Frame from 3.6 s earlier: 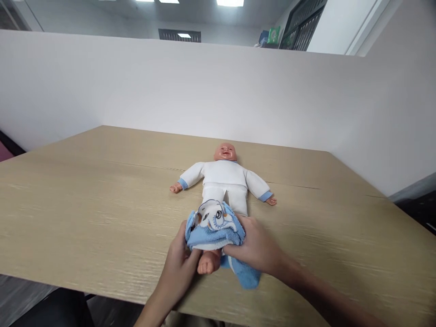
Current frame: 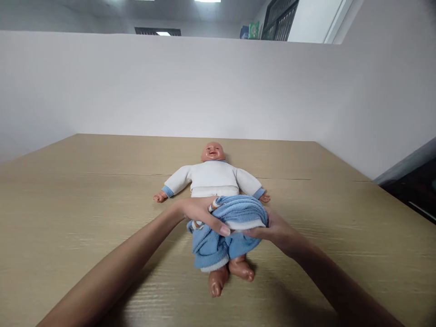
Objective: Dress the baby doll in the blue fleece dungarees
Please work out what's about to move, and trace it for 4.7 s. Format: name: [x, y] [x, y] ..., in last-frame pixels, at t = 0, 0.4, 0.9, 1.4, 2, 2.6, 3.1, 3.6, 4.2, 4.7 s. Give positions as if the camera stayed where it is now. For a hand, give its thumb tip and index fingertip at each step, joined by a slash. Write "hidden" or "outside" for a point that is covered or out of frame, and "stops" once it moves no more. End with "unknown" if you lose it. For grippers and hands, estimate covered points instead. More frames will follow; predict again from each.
blue fleece dungarees: [228, 227] [238, 253] [237, 260] [234, 251] [226, 243] [219, 241] [215, 238] [215, 221] [214, 224] [214, 217]
baby doll: [214, 185] [214, 185] [214, 185] [214, 185] [214, 185] [214, 185] [214, 185] [214, 185] [212, 195] [212, 190]
right hand: [245, 231]/[234, 214] [235, 271]/[239, 253] [253, 276]/[251, 261] [247, 268]/[251, 239] [251, 251]/[249, 244] [244, 229]/[245, 226] [241, 221]/[239, 223] [236, 189]/[235, 191] [234, 188]/[228, 191] [235, 182]/[236, 189]

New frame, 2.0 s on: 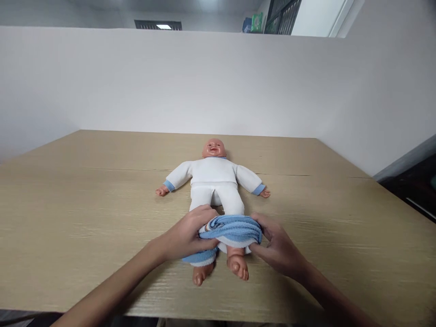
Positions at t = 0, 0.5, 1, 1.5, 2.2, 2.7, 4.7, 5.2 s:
blue fleece dungarees: [225, 234] [219, 232] [215, 230] [215, 214] [214, 217] [214, 210] [217, 219] [216, 220]
baby doll: [215, 183] [215, 183] [215, 183] [215, 183] [213, 189] [213, 184] [215, 193] [215, 194]
left hand: [223, 238]/[216, 234] [206, 230]/[209, 217] [188, 222]/[192, 219] [196, 177]/[195, 181] [194, 184]/[198, 188] [200, 176]/[197, 184] [198, 200]/[202, 184] [189, 188]/[189, 192]
right hand: [249, 242]/[247, 235] [243, 221]/[244, 218] [240, 214]/[238, 216] [236, 183]/[235, 186] [234, 183]/[228, 186] [235, 177]/[236, 184] [238, 187]/[229, 192] [241, 190]/[235, 189]

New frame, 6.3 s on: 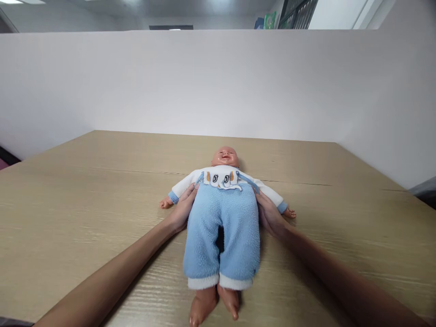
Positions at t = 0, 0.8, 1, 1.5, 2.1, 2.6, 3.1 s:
baby doll: [223, 197] [223, 202] [223, 202] [223, 202] [229, 205] [225, 204] [224, 205]
left hand: [203, 185]/[207, 182] [201, 188]/[202, 190] [200, 188]/[200, 190] [196, 188]/[196, 187] [196, 192]/[197, 189] [195, 199]/[198, 191] [188, 184]/[188, 184]
right hand: [252, 190]/[246, 185] [253, 196]/[255, 202] [254, 193]/[256, 198] [241, 168]/[241, 174] [193, 183]/[188, 183] [210, 172]/[198, 164] [202, 178]/[194, 169]

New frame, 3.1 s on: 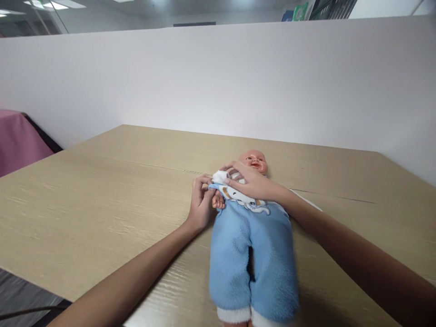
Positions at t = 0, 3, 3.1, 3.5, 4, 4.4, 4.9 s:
right hand: [229, 182]/[220, 171] [251, 178]/[253, 182] [251, 178]/[254, 182] [252, 178]/[254, 181] [248, 186]/[254, 189] [247, 190]/[252, 192] [258, 187]/[261, 180]

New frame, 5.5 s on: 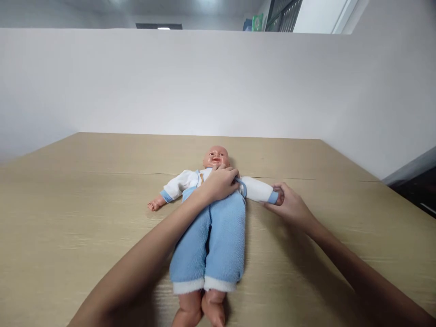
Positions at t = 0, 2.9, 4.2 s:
baby doll: [217, 203] [211, 202] [208, 200]
left hand: [239, 182]/[239, 180] [224, 173]/[225, 169] [181, 191]/[181, 190]
right hand: [263, 202]/[270, 188] [237, 177]/[235, 178] [256, 202]/[252, 189]

